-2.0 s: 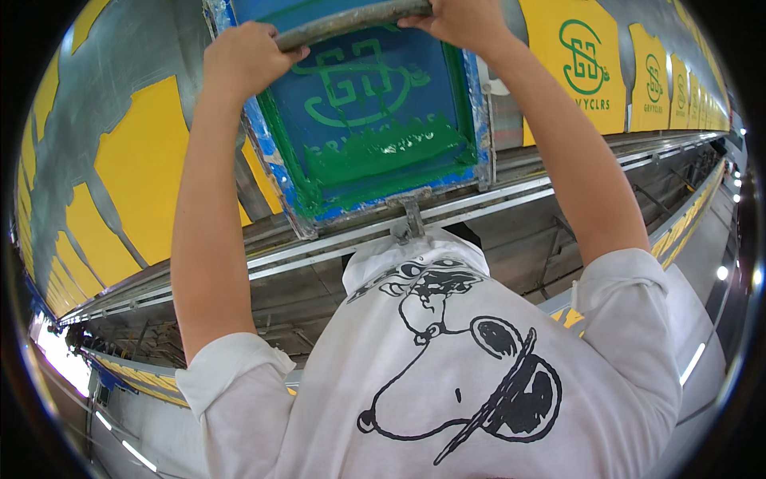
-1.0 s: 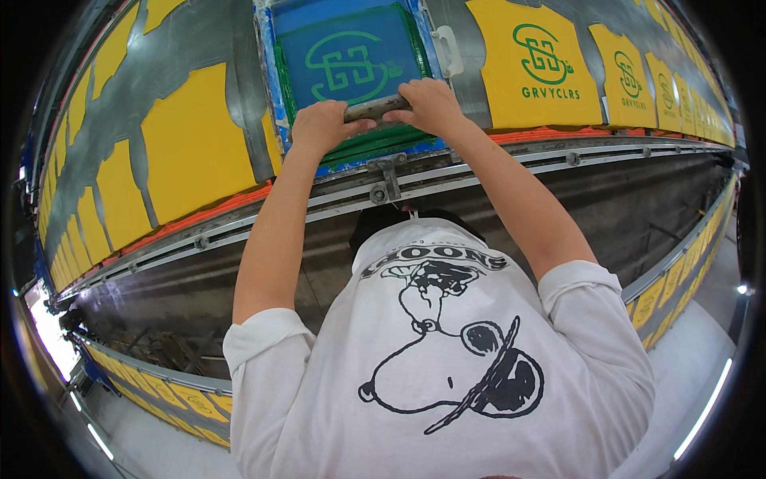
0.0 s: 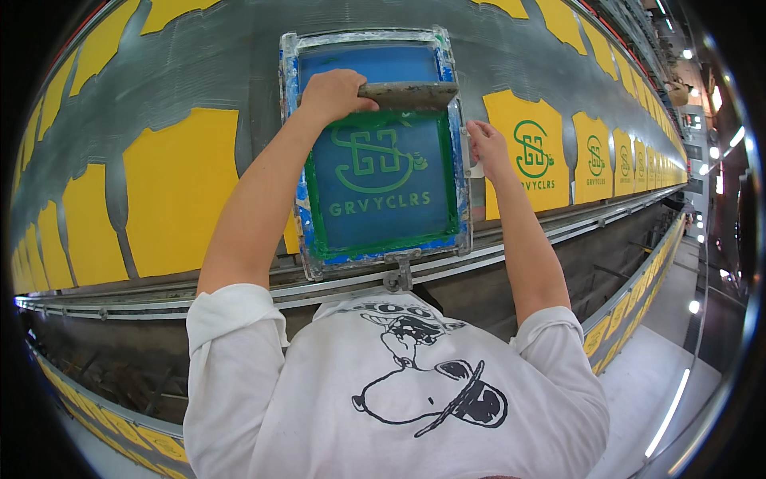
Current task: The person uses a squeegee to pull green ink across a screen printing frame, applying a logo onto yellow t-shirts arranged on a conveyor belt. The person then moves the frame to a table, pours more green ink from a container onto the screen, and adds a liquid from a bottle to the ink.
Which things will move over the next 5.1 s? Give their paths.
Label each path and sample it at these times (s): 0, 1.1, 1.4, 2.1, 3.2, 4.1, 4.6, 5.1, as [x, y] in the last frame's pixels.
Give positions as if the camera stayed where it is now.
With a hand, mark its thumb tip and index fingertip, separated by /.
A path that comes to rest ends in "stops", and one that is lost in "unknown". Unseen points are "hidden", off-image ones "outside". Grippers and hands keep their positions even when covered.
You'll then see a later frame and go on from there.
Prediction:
ink-stained squeegee: [393, 96] [298, 245] [211, 260] [190, 128] [194, 212] [187, 140] [187, 135] [203, 254]
blue screen printing frame: [376, 150] [275, 158] [196, 175] [194, 186] stops
left hand: [373, 107]/[357, 90] [277, 259]/[277, 236] [200, 276]/[200, 257] [171, 141]/[172, 129] [174, 229]/[162, 219] [162, 161]/[151, 156] [162, 153]/[151, 148] [183, 265]/[171, 255]
right hand: [468, 123]/[466, 124] [383, 106]/[393, 103] [285, 130]/[297, 126] [267, 147]/[286, 142] [224, 211]/[238, 199] [215, 140]/[233, 123] [215, 136]/[233, 118] [232, 253]/[242, 243]

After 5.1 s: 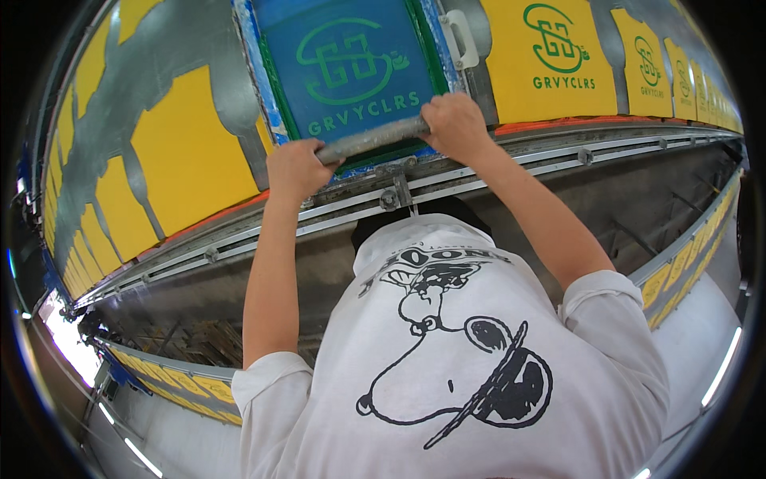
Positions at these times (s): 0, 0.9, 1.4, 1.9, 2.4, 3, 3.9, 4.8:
ink-stained squeegee: [373, 139] [376, 107] outside [368, 102] [327, 162] [208, 205] [170, 94] [202, 189]
blue screen printing frame: [349, 62] [355, 66] [359, 56] [355, 52] [291, 73] [195, 129] [196, 142] [196, 142]
left hand: [342, 158]/[319, 151] [364, 125]/[330, 110] [325, 15]/[310, 4] [347, 130]/[343, 104] [308, 181]/[302, 161] [202, 220]/[196, 207] [154, 122]/[148, 119] [189, 206]/[180, 200]
right hand: [416, 134]/[432, 119] [460, 23]/[474, 18] [457, 11]/[463, 11] outside outside [243, 71]/[260, 62] [194, 83]/[210, 56] [228, 177]/[232, 164]

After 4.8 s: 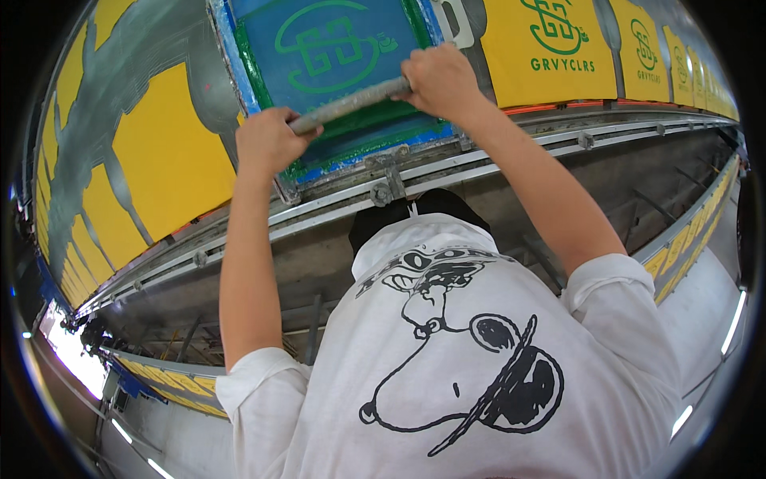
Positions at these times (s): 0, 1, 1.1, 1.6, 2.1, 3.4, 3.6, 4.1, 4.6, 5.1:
ink-stained squeegee: [351, 105] outside outside [331, 47] [352, 107] outside outside [377, 138] [249, 178] [175, 188]
blue screen printing frame: [339, 54] [339, 54] [339, 54] [339, 54] [339, 54] [347, 43] [344, 43] [334, 39] [206, 100] [162, 149]
left hand: [319, 128]/[294, 125] [276, 10]/[248, 20] [276, 6]/[248, 14] [298, 71]/[271, 72] [335, 134]/[299, 126] outside [307, 16]/[304, 3] [361, 163]/[356, 136] [236, 197]/[233, 175] [167, 207]/[163, 189]
right hand: [399, 96]/[416, 78] outside outside [379, 41]/[400, 22] [383, 106]/[405, 77] outside outside outside [291, 9]/[309, 1] [220, 71]/[239, 58]

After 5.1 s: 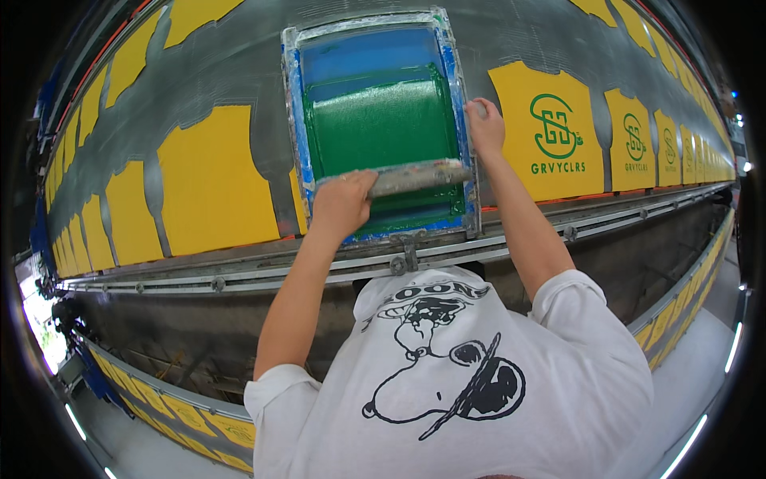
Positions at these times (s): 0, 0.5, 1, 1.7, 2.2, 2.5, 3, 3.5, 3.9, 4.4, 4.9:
ink-stained squeegee: [397, 181] [390, 78] [382, 72] [391, 206] [389, 159] [378, 79] [379, 101] [391, 207] [396, 184] [395, 176] [388, 71]
left hand: [364, 198]/[375, 176] [360, 91]/[357, 78] [348, 86]/[326, 81] [361, 216]/[345, 203] [358, 180]/[331, 176] [344, 97]/[321, 94] [346, 115]/[324, 110] [362, 222]/[341, 212] [389, 206]/[355, 189] [385, 194]/[352, 180] [363, 87]/[348, 77]
right hand: [469, 104]/[475, 103] [470, 108]/[481, 107] [411, 82]/[432, 69] [429, 205]/[440, 195] [424, 165]/[443, 148] [410, 83]/[430, 70] [411, 108]/[434, 95] [425, 210]/[441, 196] [418, 194]/[432, 176] [483, 111]/[490, 111] [480, 100]/[479, 104]

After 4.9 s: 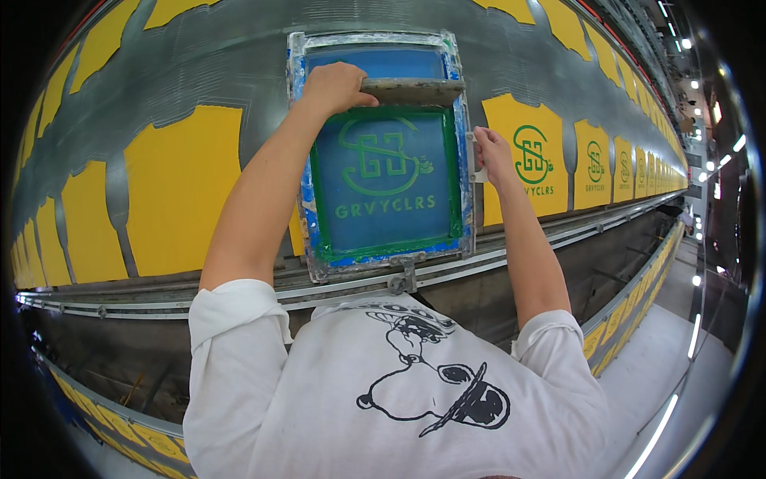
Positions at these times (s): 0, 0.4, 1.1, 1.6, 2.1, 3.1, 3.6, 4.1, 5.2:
ink-stained squeegee: [400, 91] [398, 151] [341, 243] [202, 266] [184, 146] [184, 152] [194, 255] [185, 180] [193, 238]
blue screen printing frame: [382, 153] [386, 155] [319, 163] [174, 191] [169, 205] stops
left hand: [372, 104]/[354, 90] [365, 166]/[373, 145] [316, 257]/[317, 239] [189, 281]/[188, 264] [165, 159]/[165, 148] [162, 168]/[153, 161] [177, 265]/[168, 252] [163, 200]/[152, 194] [174, 250]/[163, 238]
right hand: [475, 128]/[471, 130] [479, 120]/[474, 125] [435, 102]/[438, 102] [277, 137]/[289, 134] [271, 145]/[288, 140] [209, 156]/[229, 139] [227, 257]/[231, 247] [209, 186]/[228, 168] [222, 236]/[230, 224]

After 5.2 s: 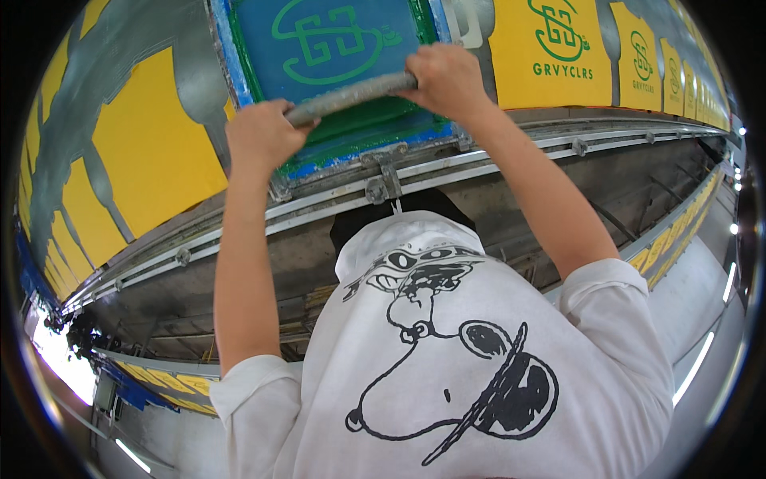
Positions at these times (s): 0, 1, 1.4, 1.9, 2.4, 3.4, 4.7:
ink-stained squeegee: [351, 98] [356, 84] outside outside [369, 133] [145, 158] [135, 124]
blue screen printing frame: [337, 50] [337, 50] [336, 31] [337, 27] [326, 35] [160, 127] [160, 127]
left hand: [318, 119]/[289, 113] [347, 102]/[310, 87] [323, 7]/[288, 3] [302, 13]/outside [341, 159]/[337, 130] [137, 178]/[132, 165] [122, 148]/[115, 147]
right hand: [399, 90]/[417, 73] [405, 16]/[425, 16] outside/[458, 1] outside outside [208, 66]/[225, 48] [160, 115]/[171, 96]

